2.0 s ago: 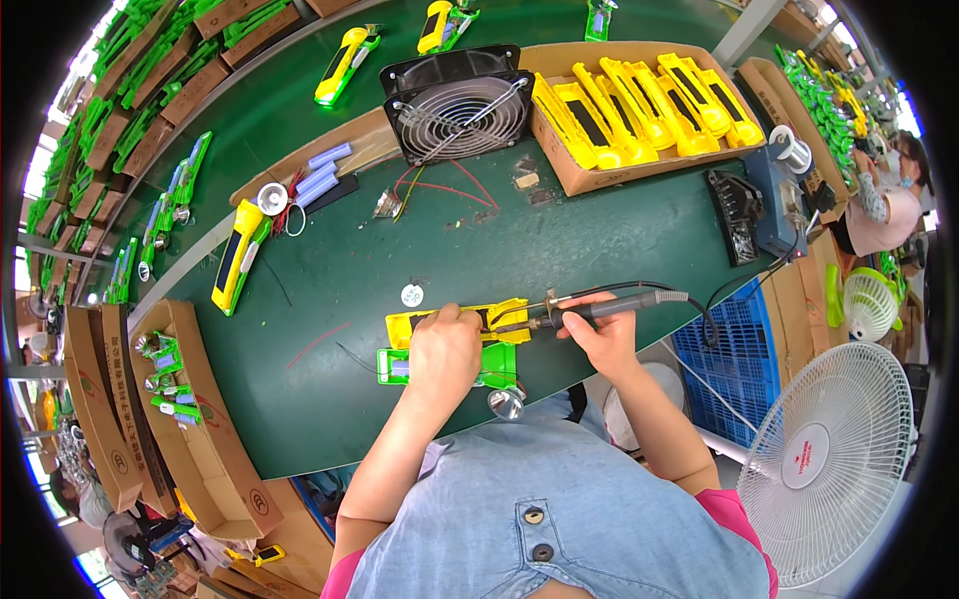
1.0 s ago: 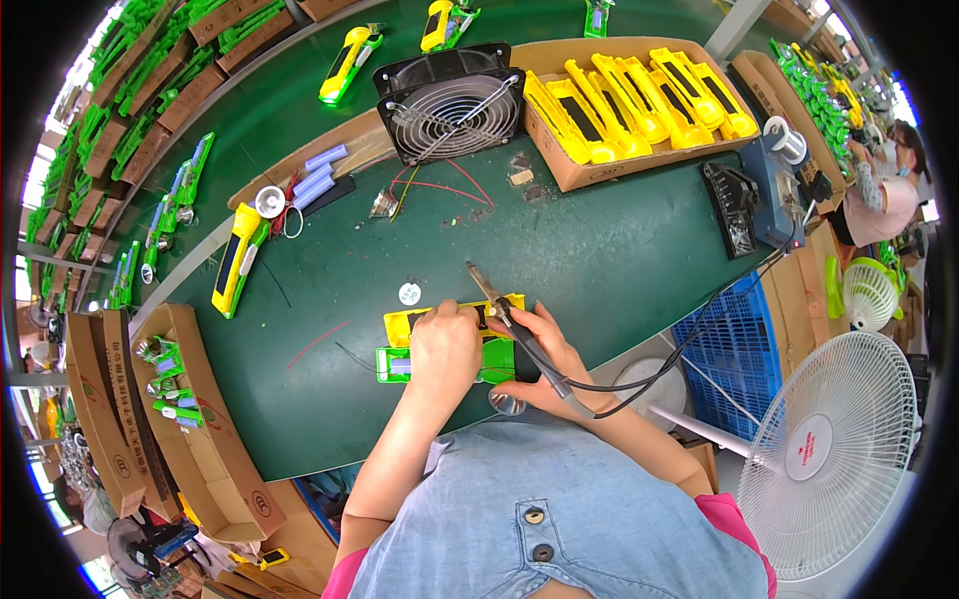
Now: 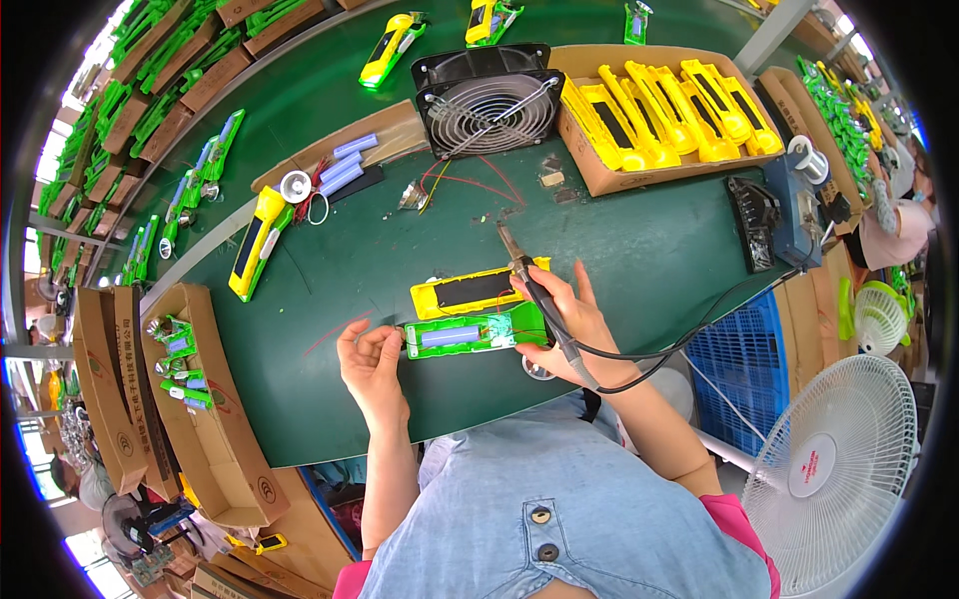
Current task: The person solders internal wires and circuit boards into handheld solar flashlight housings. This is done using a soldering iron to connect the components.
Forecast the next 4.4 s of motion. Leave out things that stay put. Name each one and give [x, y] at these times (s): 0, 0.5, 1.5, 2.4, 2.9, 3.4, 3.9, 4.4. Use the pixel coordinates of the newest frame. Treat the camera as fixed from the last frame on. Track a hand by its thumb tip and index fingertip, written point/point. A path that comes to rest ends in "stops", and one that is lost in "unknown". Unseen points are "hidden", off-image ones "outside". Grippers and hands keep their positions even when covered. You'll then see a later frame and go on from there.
soldering iron: [550, 311] [613, 363] [618, 362] [649, 341] [747, 245] [725, 128] [718, 131] [712, 135]
yellow flashlight cover with solar panel: [479, 289] [484, 281] [484, 281] [484, 281] [466, 294] [349, 135] [341, 61] [341, 61]
green flashlight housing with battery: [474, 332] [477, 332] [479, 329] [481, 323] [480, 330] [387, 155] [351, 71] [351, 71]
green flashlight housing with battery: [225, 142] [225, 142] [225, 142] [225, 142] [225, 142] [225, 142] [225, 142] [229, 81]
left hand: [400, 334]/[378, 325] [481, 366]/[490, 349] [485, 364]/[497, 339] [469, 350]/[480, 330] [418, 326]/[415, 308] [343, 212]/[299, 175] [320, 79]/[296, 96] [260, 117]/[254, 82]
right hand: [525, 352]/[524, 282] [578, 359]/[587, 335] [587, 358]/[595, 341] [630, 340]/[640, 318] [733, 227]/[741, 208] [709, 149]/[723, 104] [713, 157]/[716, 109] [712, 145]/[711, 112]

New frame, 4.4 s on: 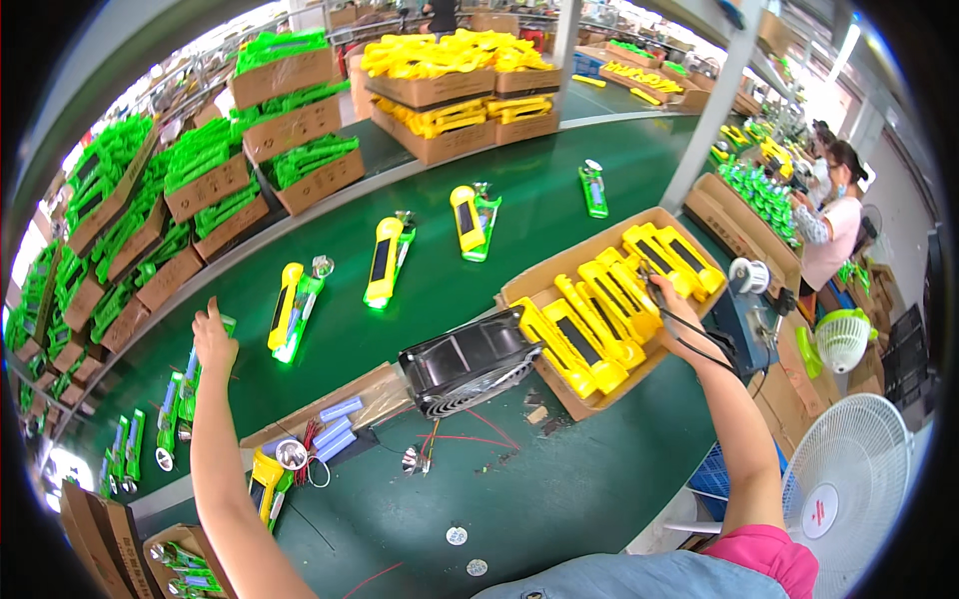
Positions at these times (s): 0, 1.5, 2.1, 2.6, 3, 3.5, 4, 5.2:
soldering iron: [659, 299] [597, 508] [594, 544] [592, 508] [588, 511] [617, 521] [614, 517] [604, 530]
yellow flashlight cover with solar panel: [635, 292] [534, 494] [532, 539] [514, 538] [516, 538] [523, 536] [529, 539] [493, 544]
green flashlight housing with battery: [201, 359] [485, 572] [494, 579] stops
left hand: [221, 340]/[210, 299] [552, 546]/[551, 537] [484, 553]/[487, 552] [484, 556]/[487, 553] [480, 558]/[486, 551] [478, 557]/[483, 552] [476, 557]/[484, 550] [512, 547]/[514, 546]
right hand: [660, 309]/[655, 278] [585, 506]/[589, 490] [583, 546]/[589, 533] [565, 523]/[561, 515] [560, 525]/[557, 517] [600, 528]/[600, 513] [596, 540]/[600, 507] [580, 541]/[578, 523]

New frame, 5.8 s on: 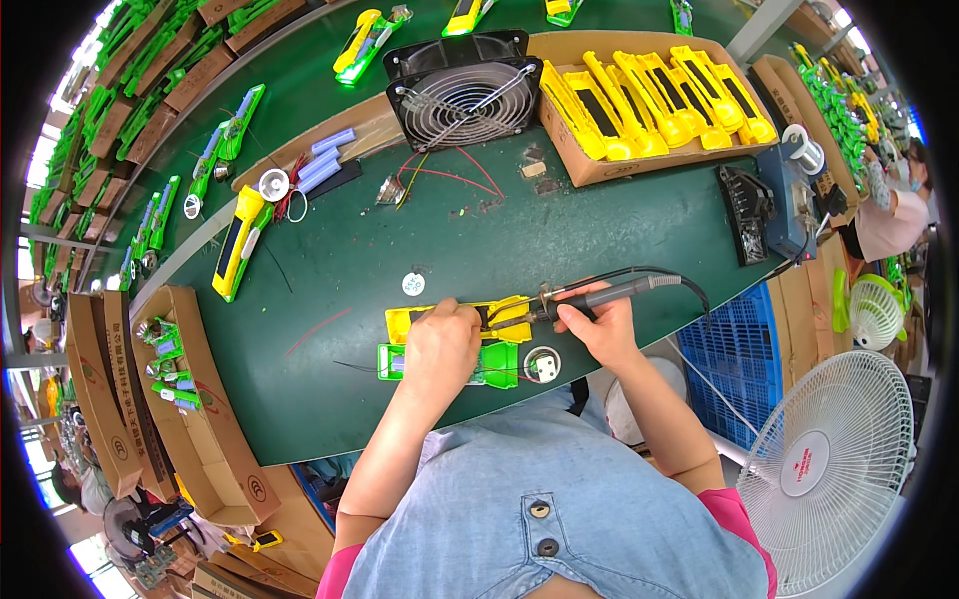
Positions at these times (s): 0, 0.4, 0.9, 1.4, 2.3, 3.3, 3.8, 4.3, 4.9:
soldering iron: [590, 299] [594, 306] [523, 351] [549, 321] [598, 358] [615, 353] [610, 355] stops
yellow flashlight cover with solar panel: [458, 320] [459, 320] [457, 318] [462, 297] stops
green flashlight housing with battery: [450, 364] [450, 364] [448, 362] [464, 340] hidden [460, 335] stops
left hand: [473, 325]/[475, 324] [473, 325]/[475, 325] [474, 330]/[472, 323] [482, 355]/[480, 347] unknown
right hand: [563, 311]/[563, 298] [568, 313]/[570, 301] [504, 393]/[517, 325] [519, 355]/[530, 297] [572, 353]/[574, 337] [587, 353]/[593, 331] [589, 352]/[594, 333] [584, 361]/[588, 343] [581, 360]/[586, 343]

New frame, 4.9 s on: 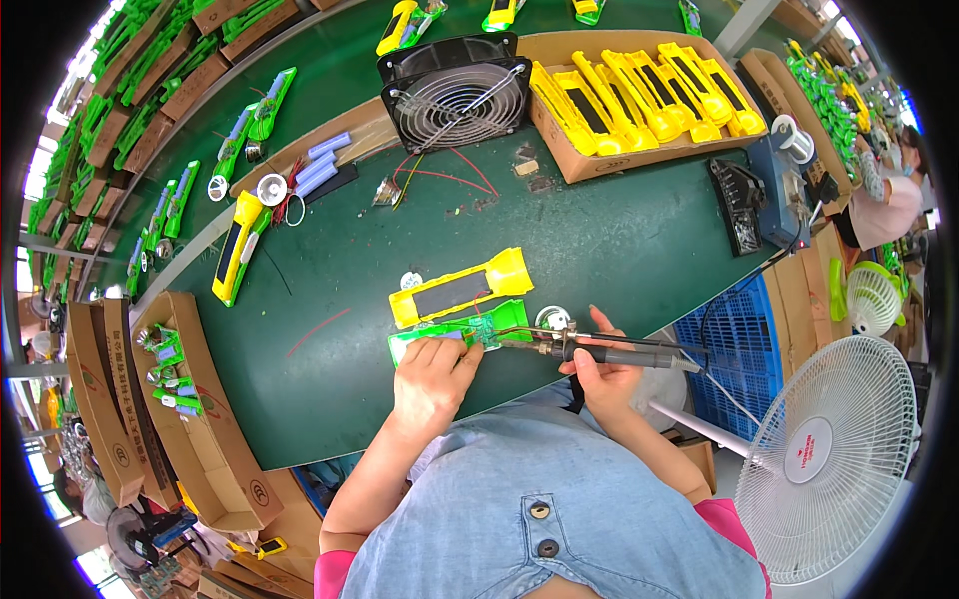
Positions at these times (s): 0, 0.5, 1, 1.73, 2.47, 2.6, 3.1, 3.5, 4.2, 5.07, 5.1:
soldering iron: [607, 355] [601, 355] [611, 350] [677, 311] [712, 161] [706, 140] [666, 102] [627, 98] [705, 198] [571, 346] [574, 349]
yellow flashlight cover with solar panel: [460, 289] [460, 289] [460, 289] [461, 293] [207, 79] [206, 110] [241, 107] stops
green flashlight housing with battery: [460, 332] [460, 332] [459, 332] [462, 339] [222, 83] [221, 106] [254, 109] stops
yellow flashlight cover with solar panel: hidden hidden hidden hidden hidden hidden hidden [612, 100] [574, 168] [493, 326] [492, 326]
green flashlight housing with battery: [231, 145] [231, 145] [231, 145] [231, 145] [231, 145] [231, 145] [264, 114] [212, 124] [455, 364] [459, 372] [459, 372]
left hand: [471, 368]/[480, 347] [470, 368]/[479, 347] [471, 364]/[479, 347] [404, 312]/[411, 290] [228, 129]/[202, 122] [233, 138]/[211, 137] [283, 110]/[270, 99] [216, 116]/[203, 82] [401, 347]/[394, 351] [447, 335]/[448, 331] [445, 333]/[446, 330]
right hand: [579, 354]/[583, 337] [571, 354]/[573, 337] [585, 351]/[588, 331] [661, 303]/[672, 277] [691, 147]/[697, 130] [685, 141]/[698, 117] [640, 131]/[660, 70] [625, 109]/[625, 76] [653, 210]/[663, 162] [556, 347]/[555, 324] [556, 348]/[556, 326]

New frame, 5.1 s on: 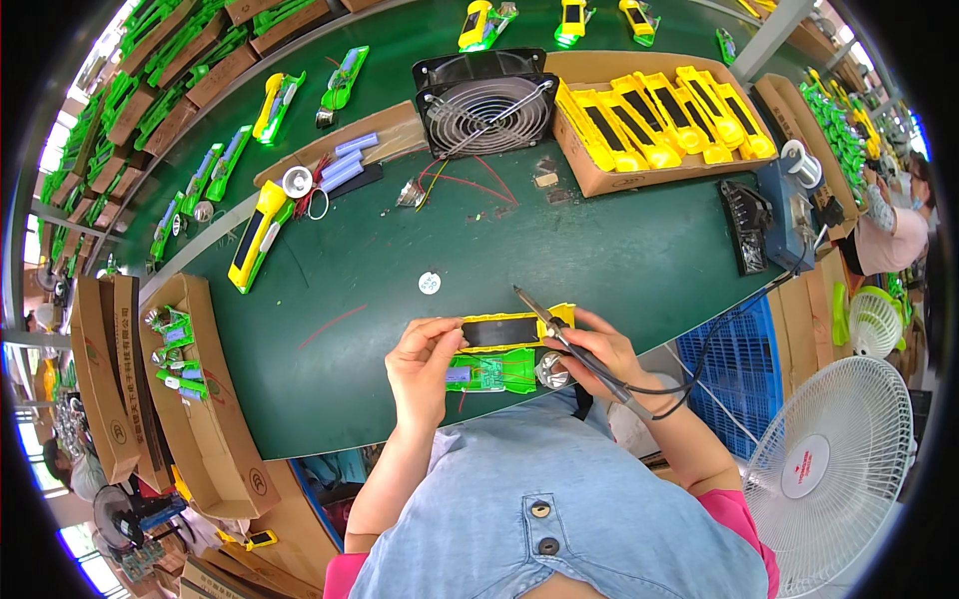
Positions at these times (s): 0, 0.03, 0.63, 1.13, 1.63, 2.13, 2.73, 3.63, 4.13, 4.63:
soldering iron: [581, 353] [584, 356] [579, 312] [577, 314] [604, 342] [599, 331] [577, 330] [601, 314] [612, 344] [534, 356]
yellow flashlight cover with solar panel: [506, 329] [506, 330] [494, 335] [494, 336] [506, 333] [505, 331] [478, 332] [470, 330] stops
left hand: [462, 336]/[463, 332] [460, 334]/[461, 330] [459, 339]/[459, 340] [457, 339]/[458, 341] [454, 338]/[455, 339] [458, 338]/[459, 334] [500, 345]/[502, 342] [485, 337]/[487, 337] stops
right hand: [566, 354]/[567, 330] [566, 355]/[568, 332] [547, 319]/[545, 312] [547, 323]/[544, 313] [581, 345]/[589, 316] [567, 352]/[582, 304] [551, 347]/[550, 305] [573, 322]/[577, 308] [583, 346]/[586, 325] [515, 396]/[529, 332]

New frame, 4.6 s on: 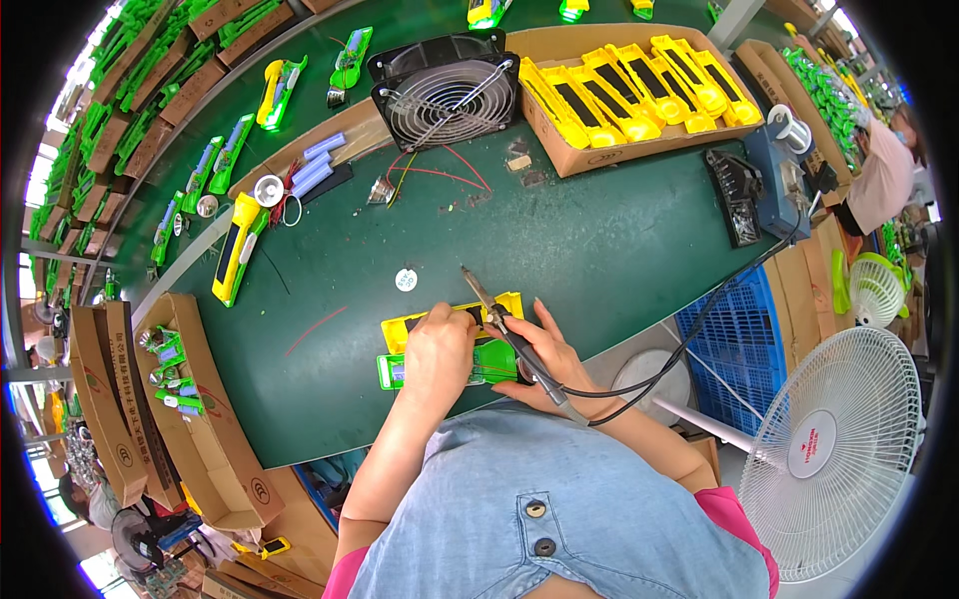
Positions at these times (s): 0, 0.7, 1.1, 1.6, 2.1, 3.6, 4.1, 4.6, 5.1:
soldering iron: [518, 346] [555, 325] [601, 351] [599, 347] [610, 341] [609, 348] [601, 348] [610, 341] [602, 345]
yellow flashlight cover with solar panel: [453, 320] [459, 294] stops
green flashlight housing with battery: [448, 365] [457, 341] [458, 333] stops
left hand: [470, 327]/[470, 323] [488, 349]/[486, 340] [473, 351]/[467, 347] [471, 351]/[466, 348] [470, 349]/[464, 346] [472, 364]/[479, 343] [472, 368]/[481, 346] [471, 361]/[479, 347] [471, 357]/[477, 345]
right hand: [503, 388]/[510, 322] [522, 358]/[531, 306] [573, 356]/[579, 336] [567, 348]/[575, 328] [582, 343]/[587, 321] [582, 349]/[586, 331] [571, 348]/[576, 332] [584, 342]/[585, 325] [574, 346]/[575, 331]

